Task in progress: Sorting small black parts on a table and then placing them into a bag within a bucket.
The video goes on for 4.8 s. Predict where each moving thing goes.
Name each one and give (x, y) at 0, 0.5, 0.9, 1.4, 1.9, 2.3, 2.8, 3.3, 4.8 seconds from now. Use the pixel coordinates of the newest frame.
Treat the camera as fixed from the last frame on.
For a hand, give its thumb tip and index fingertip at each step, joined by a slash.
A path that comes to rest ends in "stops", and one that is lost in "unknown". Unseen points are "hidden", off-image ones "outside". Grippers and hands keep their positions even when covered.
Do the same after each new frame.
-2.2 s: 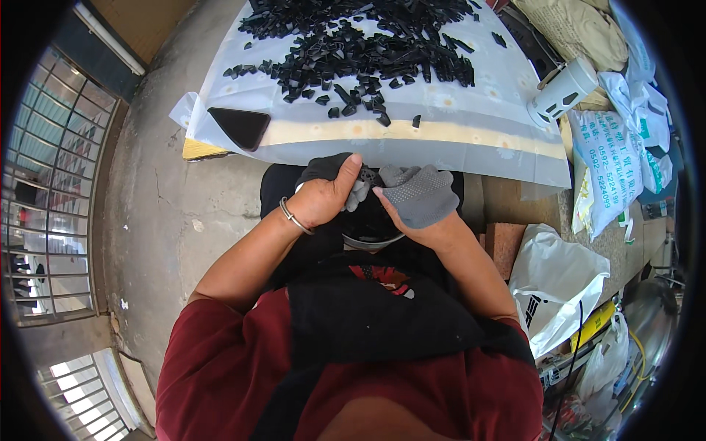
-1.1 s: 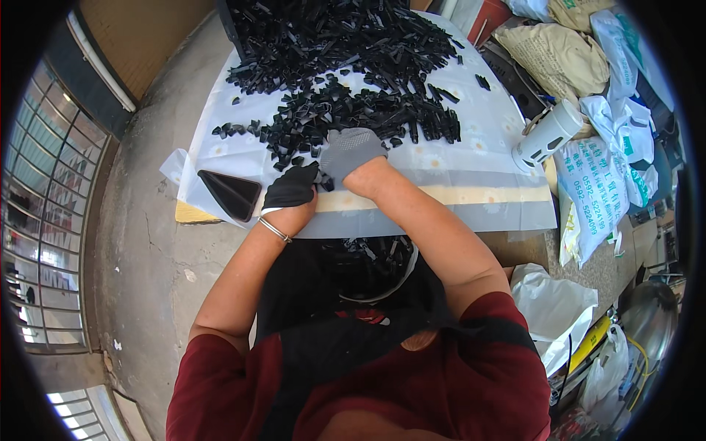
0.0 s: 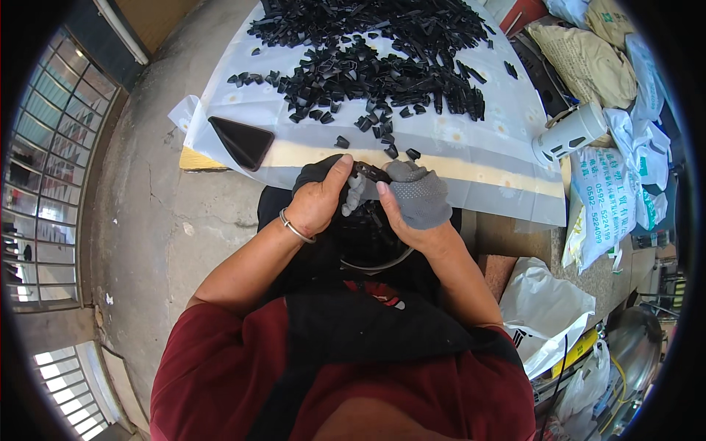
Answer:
black plastic clip: (372, 172) (367, 183) (375, 199) (429, 169) (500, 140) (504, 146) stops
black plastic clip: hidden hidden hidden hidden hidden hidden (402, 130) (400, 134) (395, 154)
left hand: (344, 158)/(362, 170) (354, 165)/(356, 179) (362, 183)/(364, 188) (406, 174)/(398, 170) (401, 148)/(404, 140) (377, 100)/(380, 101) (386, 142)/(397, 121) (393, 116)/(393, 132) (396, 139)/(388, 147)
right hand: (377, 188)/(382, 177) (373, 197)/(378, 182) (381, 211)/(386, 201) (424, 187)/(428, 180) (503, 148)/(504, 148) (457, 110)/(453, 100) (395, 137)/(399, 130) (393, 138)/(401, 123) (397, 170)/(400, 164)

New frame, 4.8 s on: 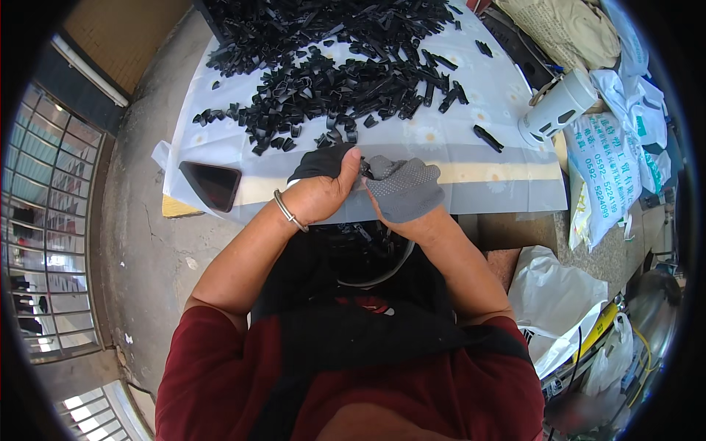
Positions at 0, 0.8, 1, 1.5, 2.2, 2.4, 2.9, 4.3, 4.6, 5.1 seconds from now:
black plastic clip: (365, 169) (492, 135) stops
black plastic clip: hidden hidden hidden (332, 191) (349, 179) (351, 188) (363, 205) (363, 229) (429, 146) (472, 150)
black plastic clip: hidden hidden hidden (406, 124) (406, 124) (406, 124) (406, 124) (406, 124) (406, 124) (386, 154)
left hand: (359, 155)/(356, 163) (325, 164)/(332, 153) (327, 165)/(333, 154) (330, 167)/(348, 153) (333, 168)/(343, 164) (340, 170)/(345, 159) (352, 182)/(357, 173) (356, 203)/(360, 208) (345, 157)/(332, 145) (322, 133)/(321, 114)
right hand: (369, 187)/(371, 178) (413, 118)/(405, 106) (402, 122)/(396, 111) (359, 193)/(352, 172) (352, 201)/(356, 181) (359, 201)/(361, 184) (368, 209)/(376, 191) (368, 230)/(370, 217) (430, 161)/(439, 161) (397, 134)/(401, 125)

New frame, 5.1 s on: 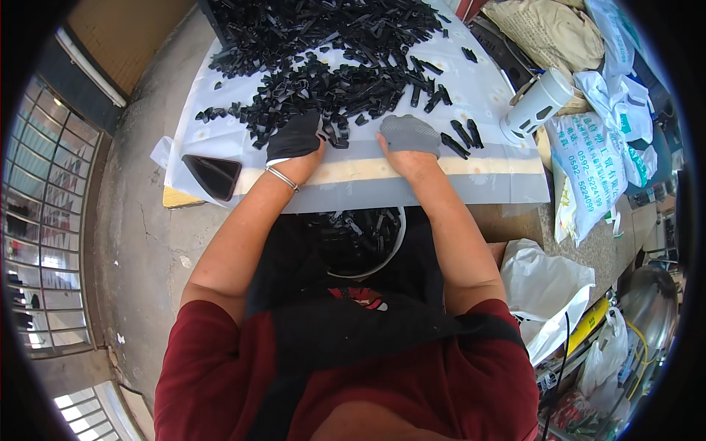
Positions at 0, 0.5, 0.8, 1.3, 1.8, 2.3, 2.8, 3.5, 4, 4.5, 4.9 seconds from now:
black plastic clip: (374, 150) (351, 182) (352, 192) (355, 191) (353, 208) (405, 172) (446, 145) stops
left hand: (316, 132)/(316, 114) (347, 184)/(352, 172) (349, 196)/(351, 194) (338, 172)/(343, 191) (348, 198)/(345, 208) (307, 141)/(304, 121) (346, 154)/(342, 142) (335, 152)/(338, 138) (330, 153)/(333, 138) (328, 157)/(331, 140) (327, 155)/(325, 146)
right hand: (385, 134)/(389, 126) (362, 194)/(360, 173) (353, 203)/(357, 186) (364, 203)/(374, 193) (353, 219)/(356, 207) (429, 141)/(430, 131) (359, 101)/(365, 83) (377, 130)/(382, 120) (372, 123)/(374, 121) (361, 120)/(364, 116) (393, 125)/(396, 117)

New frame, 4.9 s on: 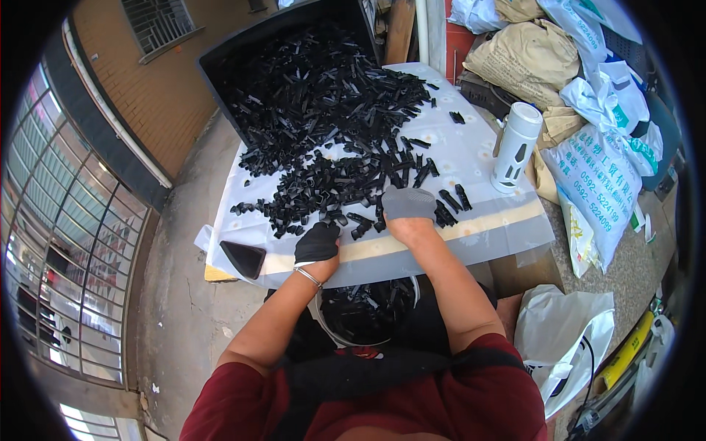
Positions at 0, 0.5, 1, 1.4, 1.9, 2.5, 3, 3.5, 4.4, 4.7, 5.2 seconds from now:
black plastic clip: hidden hidden hidden hidden (331, 246) (322, 260) (338, 259) (328, 288) hidden hidden hidden
left hand: (338, 240)/(336, 232) (318, 240)/(322, 230) (310, 233)/(315, 222) (314, 223)/(315, 212) (338, 248)/(341, 219) (315, 232)/(331, 242) (327, 247)/(330, 259) (321, 273)/(323, 281) (325, 237)/(328, 224) (327, 245)/(329, 221) (337, 249)/(339, 255)
right hand: (390, 206)/(393, 198) (387, 213)/(380, 209) (374, 216)/(370, 210) (356, 206)/(354, 195) (336, 259)/(333, 240) (351, 251)/(361, 245) (345, 268)/(350, 259) (328, 293)/(327, 275) (393, 217)/(391, 210) (347, 257)/(346, 242) (340, 267)/(341, 245)

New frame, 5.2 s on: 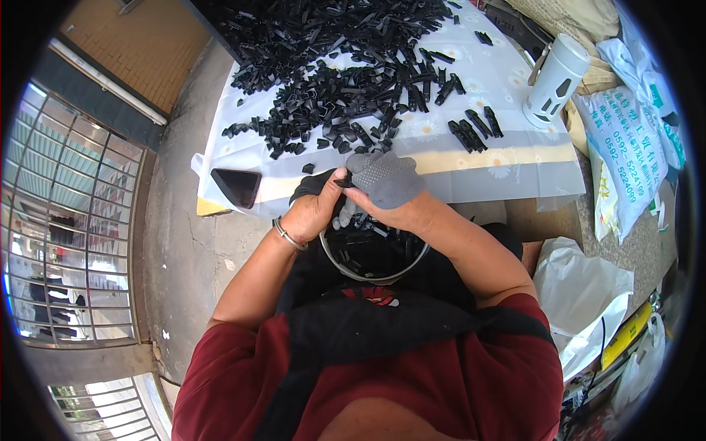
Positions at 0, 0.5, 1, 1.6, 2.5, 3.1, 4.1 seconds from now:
black plastic clip: (344, 182) (344, 172) (341, 187) (336, 187) (450, 123) (460, 111) (460, 111)
left hand: (342, 170)/(345, 176) (319, 158)/(335, 176) (333, 173)/(332, 189) (320, 169)/(321, 189) (307, 165)/(304, 153) (301, 173)/(303, 165) (341, 154)/(351, 158)
right hand: (346, 191)/(348, 165) (354, 186)/(362, 169) (348, 196)/(349, 184) (348, 200)/(355, 188) (461, 109)/(464, 104) (394, 122)/(393, 116) (347, 175)/(351, 156)

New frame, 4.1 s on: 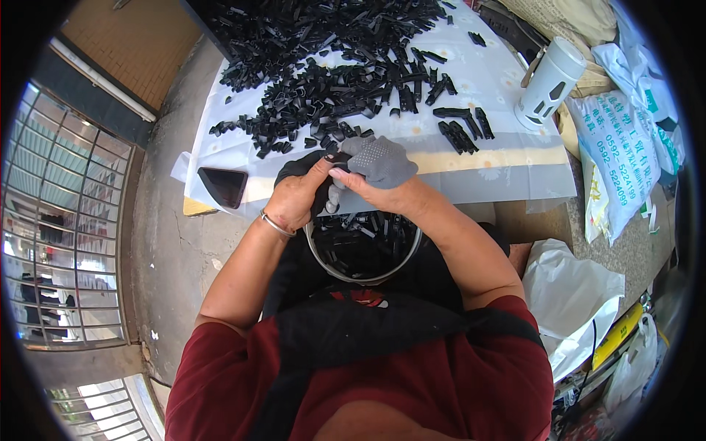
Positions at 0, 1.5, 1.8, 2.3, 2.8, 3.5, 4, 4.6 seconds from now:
black plastic clip: (338, 160) (365, 135) (354, 148) (354, 154) (342, 166) (470, 123) stops
left hand: (329, 154)/(339, 158) (333, 134)/(341, 145) (333, 135)/(344, 143) (335, 136)/(343, 152) (326, 169)/(319, 175) (325, 156)/(323, 141) (312, 151)/(306, 143) (342, 154)/(332, 127)
right hand: (334, 176)/(338, 156) (377, 137)/(381, 130) (364, 160)/(367, 144) (367, 167)/(367, 149) (356, 171)/(366, 160) (356, 133)/(359, 124) (351, 114)/(357, 100) (340, 153)/(341, 137)

